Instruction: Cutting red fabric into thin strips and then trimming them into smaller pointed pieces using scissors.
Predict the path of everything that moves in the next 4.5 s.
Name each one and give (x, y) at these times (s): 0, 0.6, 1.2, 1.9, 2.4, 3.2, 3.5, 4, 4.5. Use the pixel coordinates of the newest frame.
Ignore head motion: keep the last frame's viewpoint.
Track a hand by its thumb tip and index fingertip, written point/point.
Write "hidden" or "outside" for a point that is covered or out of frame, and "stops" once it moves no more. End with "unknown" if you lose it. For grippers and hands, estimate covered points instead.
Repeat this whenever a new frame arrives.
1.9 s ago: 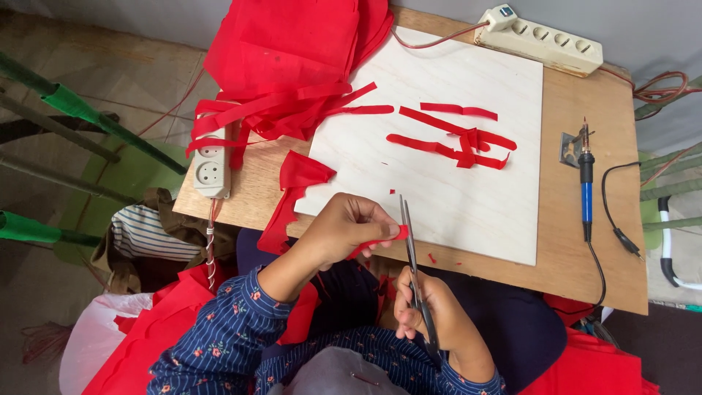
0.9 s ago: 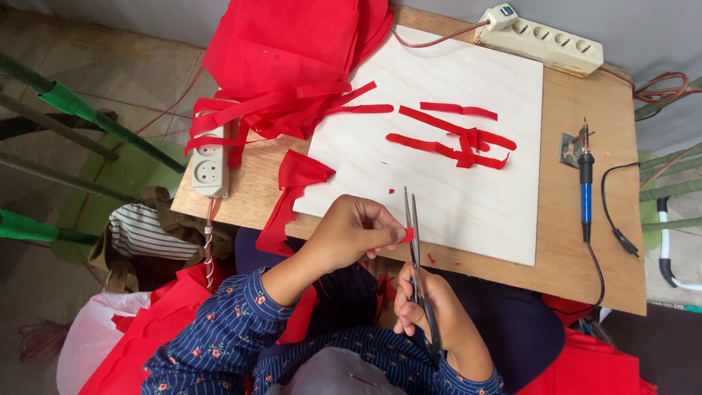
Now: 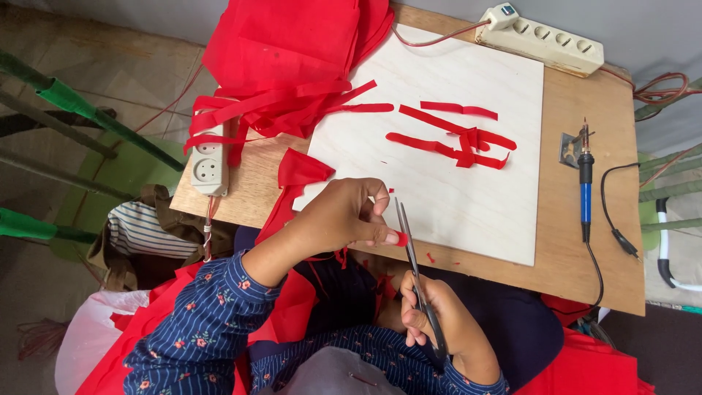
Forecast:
black-handled scissors: (418, 283) (416, 292) (409, 303) (510, 297) (513, 305) (505, 297) (508, 301) (480, 289) (439, 276)
long red fabric strip: (378, 241) (377, 250) (374, 257) (44, 194) (242, 102) (275, 102) stops
left hand: (399, 241)/(372, 218) (394, 255)/(372, 213) (377, 266)/(380, 212) (25, 85)/(21, 84) (324, 53)/(322, 53) (430, 279)/(430, 215) (427, 321)/(443, 292) (281, 203)/(274, 197) (286, 181)/(296, 149)
right hand: (398, 312)/(413, 307) (399, 325)/(416, 317) (394, 337)/(412, 329) (500, 328)/(492, 324) (503, 335)/(496, 331) (492, 324)/(487, 322) (492, 328)/(488, 326) (455, 328)/(449, 297) (405, 300)/(422, 285)

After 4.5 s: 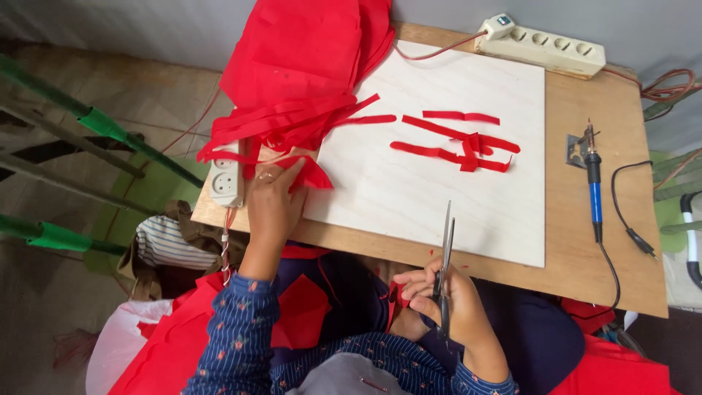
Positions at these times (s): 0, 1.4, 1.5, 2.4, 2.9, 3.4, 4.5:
black-handled scissors: (444, 274) (454, 255) (463, 265) (466, 261) (488, 268) (451, 236) (396, 315)
triangular red fabric scrap: (309, 176) (335, 182) (331, 174) (395, 208) (396, 212) (404, 259) (376, 215)
left hand: (296, 190)/(304, 159) (340, 187)/(316, 154) (335, 183)/(306, 148) (401, 233)/(382, 172) (397, 245)/(379, 172) (370, 243)/(391, 204) (378, 248)/(372, 210)
right hand: (412, 298)/(429, 284) (406, 283)/(427, 274) (412, 288)/(434, 280) (414, 276)/(438, 272) (435, 268)/(460, 270) (418, 269)/(442, 255) (378, 339)/(385, 333)

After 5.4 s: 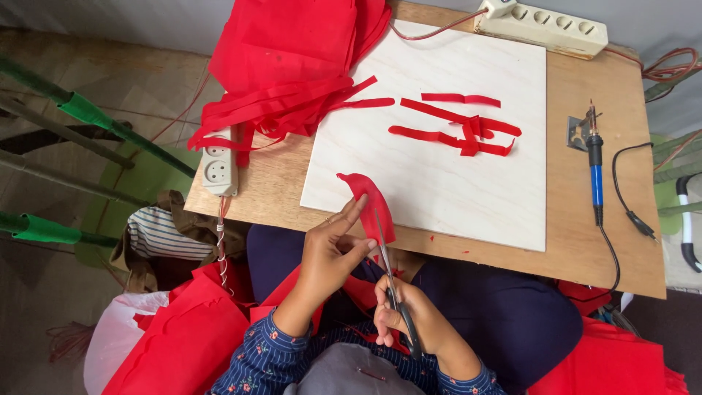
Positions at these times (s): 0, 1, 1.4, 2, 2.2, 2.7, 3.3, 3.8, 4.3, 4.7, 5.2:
black-handled scissors: (393, 287) (394, 283) (395, 280) (398, 285) (400, 283) (401, 280) (401, 277) (402, 267) (400, 260) (403, 256) (404, 249)
triangular red fabric scrap: (373, 208) (377, 210) (383, 211) (382, 213) (385, 218) (389, 217) (389, 210) (394, 212) (394, 209) (398, 208) (408, 211)
left hand: (375, 243)/(365, 198) (379, 247)/(370, 199) (383, 246)/(373, 199) (375, 223)/(372, 196) (381, 232)/(376, 200) (389, 238)/(382, 199) (389, 239)/(382, 195) (391, 235)/(383, 186) (384, 206)/(378, 180) (390, 207)/(383, 177) (389, 198)/(382, 169)
right hand: (374, 310)/(384, 307) (377, 307)/(389, 307) (378, 307)/(391, 308) (381, 311)/(395, 313) (385, 308)/(397, 311) (385, 302)/(395, 306) (384, 299)/(396, 303) (381, 282)/(396, 289) (381, 277)/(395, 286) (382, 266)/(393, 277) (384, 257)/(393, 268)

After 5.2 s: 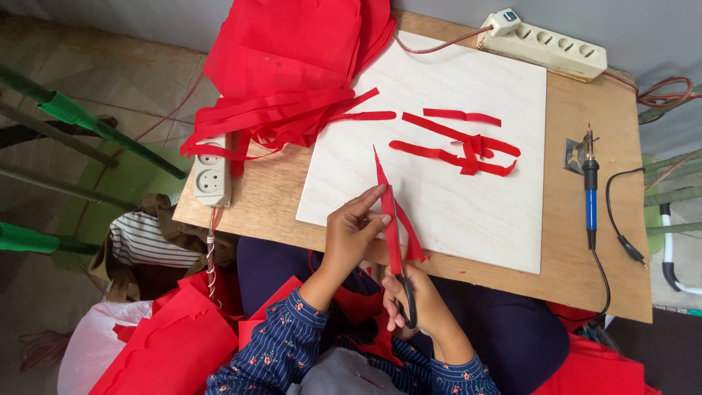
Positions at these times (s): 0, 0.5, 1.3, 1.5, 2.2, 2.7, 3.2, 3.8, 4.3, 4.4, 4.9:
black-handled scissors: (401, 269) (407, 267) (393, 296) (389, 298) (390, 317) (391, 336) (397, 341) (406, 338) (442, 325) (438, 318) (439, 282)
triangular red fabric scrap: (405, 227) (416, 238) (415, 227) (415, 227) (415, 227) (415, 227) (415, 227) (419, 236) (395, 236) (392, 242) (403, 309)
short tapered red fabric strip: (392, 225) (395, 227) (345, 251) (342, 267) (337, 292) (303, 262) (387, 200) (472, 138) stops
left hand: (389, 218)/(383, 187) (394, 228)/(389, 196) (340, 258)/(365, 215) (334, 273)/(366, 214) (329, 295)/(367, 233) (310, 256)/(344, 226) (466, 99)/(486, 101) (408, 236)/(424, 217) (397, 236)/(398, 240) (393, 242)/(400, 240) (405, 287)/(406, 292)
right hand: (381, 277)/(389, 288) (386, 277)/(391, 286) (387, 328)/(396, 324) (386, 332)/(395, 329) (384, 348)/(393, 346) (387, 365)/(405, 361) (390, 370)/(401, 352) (400, 370)/(415, 364) (431, 365)/(422, 345) (425, 353)/(418, 338) (403, 305)/(429, 300)

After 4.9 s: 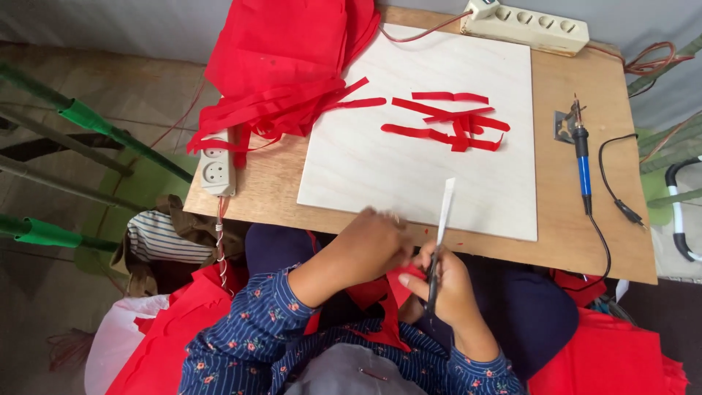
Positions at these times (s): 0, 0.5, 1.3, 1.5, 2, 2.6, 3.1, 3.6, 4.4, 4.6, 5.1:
black-handled scissors: (437, 252) (468, 253) (400, 289) (401, 286) (405, 284) (410, 283) (411, 281) (410, 278) (413, 264) (412, 261) (405, 255)
triangular red fabric scrap: (404, 280) (412, 238) (378, 220) (379, 222) (382, 222) (382, 219) (384, 222) (386, 226) (389, 223) (389, 220) (371, 220)
left hand: (402, 256)/(404, 261) (404, 256)/(416, 237) (369, 237)/(380, 199) (367, 240)/(382, 201) (372, 242)/(386, 203) (372, 238)/(386, 197) (378, 240)/(388, 196) (381, 247)/(392, 192) (381, 241)/(380, 160) (382, 239)/(378, 156) (360, 229)/(368, 179)
right hand: (404, 277)/(428, 270) (415, 257)/(443, 258) (380, 314)/(396, 308) (382, 309)/(398, 307) (384, 307)/(402, 305) (391, 303)/(408, 305) (392, 303)/(409, 305) (393, 298)/(409, 301) (396, 285)/(408, 291) (394, 280)/(407, 285) (385, 271)/(398, 280)

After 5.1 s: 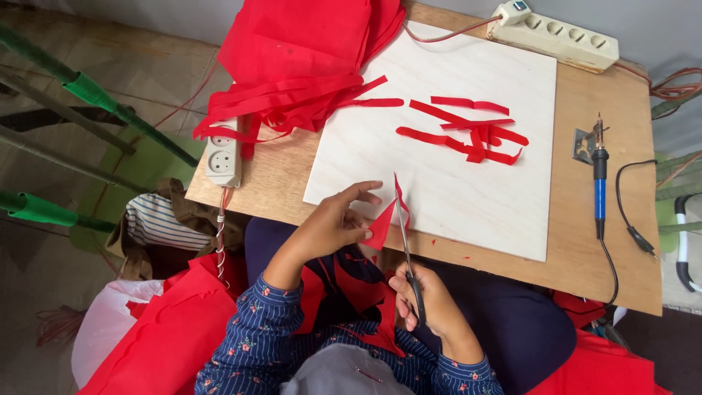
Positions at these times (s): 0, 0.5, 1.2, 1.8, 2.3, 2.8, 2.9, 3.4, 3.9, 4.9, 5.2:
black-handled scissors: (409, 263) (437, 261) (428, 316) (415, 313) (411, 317) (430, 316) (427, 316) (489, 324) (516, 336) (490, 279) (480, 266)
triangular red fabric scrap: (381, 227) (383, 293) (388, 237) (398, 270) (394, 279) (363, 224) (371, 214) (503, 113) (489, 110) stops
wide angular red fabric scrap: (308, 296) (308, 296) (308, 296) (308, 296) (308, 296) (308, 296) (308, 296) (308, 296) (308, 296) (406, 280) (405, 298)
left hand: (367, 234)/(381, 184) (373, 282)/(389, 285) (391, 237)/(388, 242) (391, 273)/(385, 279) (391, 281)/(382, 282) (365, 213)/(359, 218) (376, 208)/(369, 211) (481, 108)/(491, 111) (466, 173)/(482, 192) (394, 270)/(399, 259) (415, 281)/(409, 270)
right hand: (388, 278)/(400, 288) (419, 278)/(425, 293) (424, 345)/(417, 339) (400, 339)/(411, 338) (395, 341)/(408, 343) (428, 352)/(418, 342) (425, 351)/(415, 341) (484, 356)/(464, 343) (506, 370)/(487, 350) (441, 301)/(461, 287) (420, 270)/(462, 271)

